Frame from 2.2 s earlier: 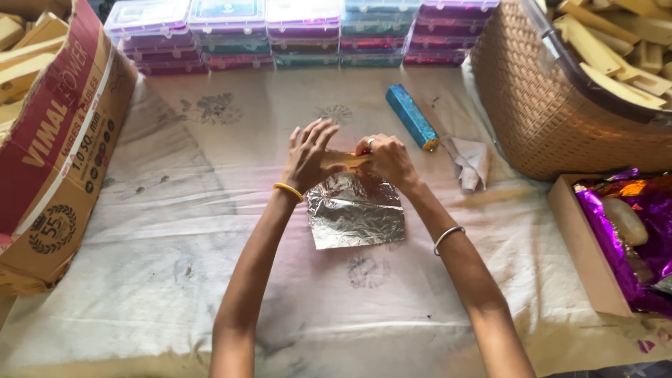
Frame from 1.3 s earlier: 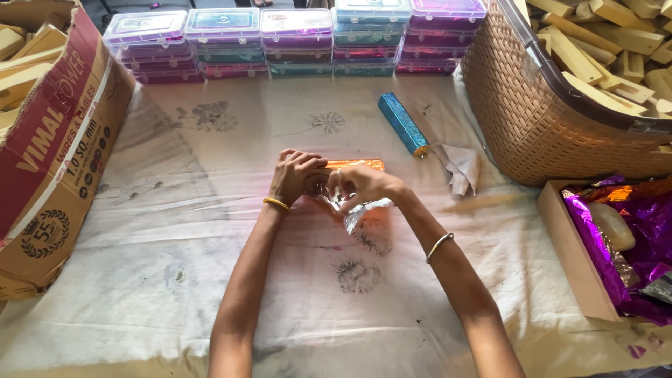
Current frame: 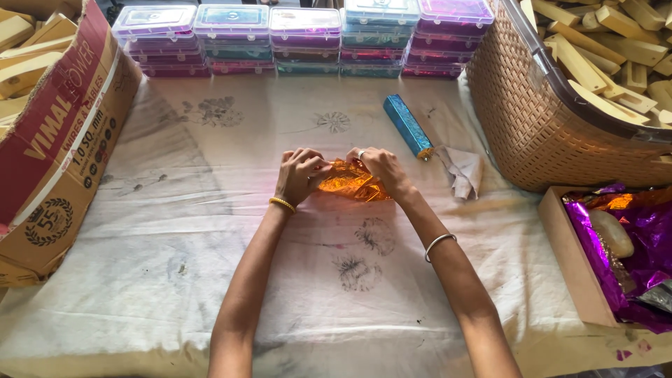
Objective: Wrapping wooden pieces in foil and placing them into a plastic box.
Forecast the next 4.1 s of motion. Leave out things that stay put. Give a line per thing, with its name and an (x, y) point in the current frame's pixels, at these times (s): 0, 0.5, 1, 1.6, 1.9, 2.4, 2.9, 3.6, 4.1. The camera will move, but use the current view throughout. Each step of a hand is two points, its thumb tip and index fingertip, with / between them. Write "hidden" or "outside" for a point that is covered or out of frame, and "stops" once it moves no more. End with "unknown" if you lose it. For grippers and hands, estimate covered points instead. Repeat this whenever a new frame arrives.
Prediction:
orange and silver foil sheet: (352, 182) (351, 177) (343, 187) (359, 211) (362, 212) (360, 205) (364, 209) stops
left hand: (328, 170)/(324, 167) (321, 175)/(320, 169) (308, 198)/(305, 141) (367, 221)/(365, 214) (367, 228)/(358, 189) (366, 225)/(341, 168) (368, 221)/(345, 176) (368, 218)/(344, 184) (367, 220)/(347, 174)
right hand: (361, 158)/(350, 156) (361, 163)/(354, 155) (355, 178)/(347, 161) stops

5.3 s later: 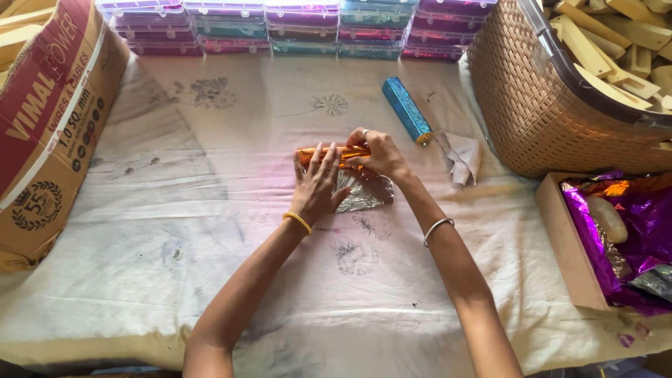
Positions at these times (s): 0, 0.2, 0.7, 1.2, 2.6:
orange and silver foil sheet: (357, 187) (357, 184) (353, 180) (353, 179) (348, 167)
left hand: (352, 190)/(338, 149) (350, 189)/(338, 159) (348, 187)/(337, 146) (346, 187)/(342, 157) (333, 177)/(341, 160)

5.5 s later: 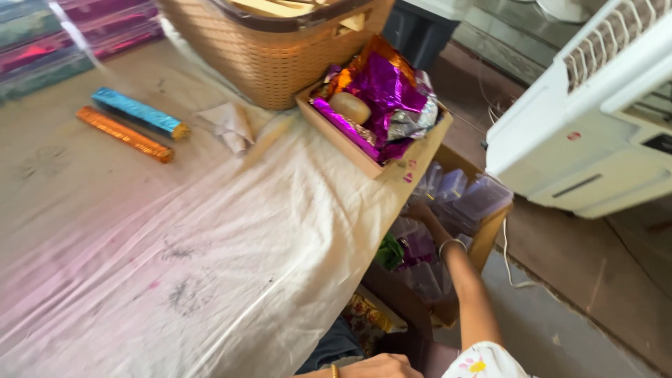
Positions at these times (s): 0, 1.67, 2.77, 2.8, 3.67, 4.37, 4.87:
orange foil-wrapped wooden piece: (125, 134) (125, 134) (125, 134) (125, 134) (125, 134) (91, 121) (78, 130)
left hand: outside (340, 311)/(314, 288) (61, 210)/outside (64, 211)/outside (74, 230)/outside (82, 229)/outside (82, 234)/outside

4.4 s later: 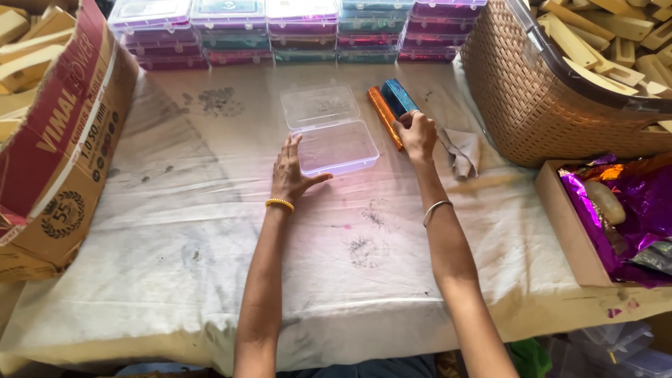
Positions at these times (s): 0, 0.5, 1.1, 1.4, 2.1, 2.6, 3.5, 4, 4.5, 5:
orange foil-wrapped wooden piece: (385, 117) (378, 119) (342, 149) (334, 148) (336, 147) (330, 145) stops
blue foil-wrapped wooden piece: (402, 103) (402, 103) (402, 103) (402, 103) (402, 103) (402, 103) (403, 101) (357, 146) (341, 158) (337, 162)
clear plastic box with hinged lid: (334, 145) (333, 147) (335, 155) stops
right hand: (393, 122)/(402, 117) (380, 130)/(393, 123) (357, 153)/(365, 129) (350, 157)/(356, 136) (351, 157)/(350, 138) (367, 132)/(379, 113) (408, 122)/(417, 122) (385, 153)/(385, 148) (367, 169)/(369, 148) (368, 172)/(363, 149)

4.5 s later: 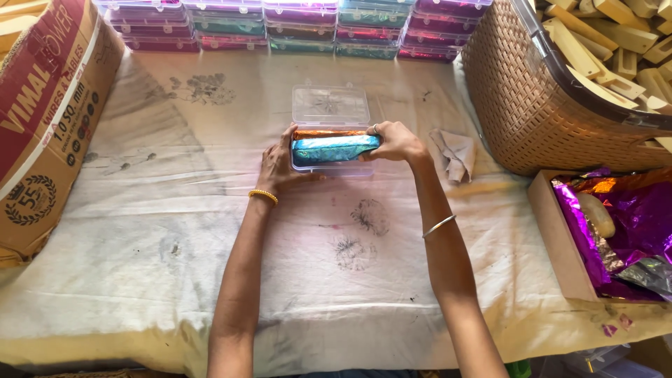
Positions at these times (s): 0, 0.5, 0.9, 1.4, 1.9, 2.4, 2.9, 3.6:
left hand: (321, 181)/(293, 122) (322, 180)/(293, 122) (323, 180)/(293, 122) (322, 179)/(290, 119) (317, 175)/(273, 112) (305, 150)/(288, 114) (310, 154)/(296, 119) (312, 168)/(298, 121)
right hand: (361, 161)/(365, 140) (363, 165)/(359, 140) (334, 155)/(330, 134) (369, 105)/(385, 97) (411, 100)/(378, 109) (383, 133)/(381, 127) (369, 145)/(374, 127) (370, 149)/(368, 129)

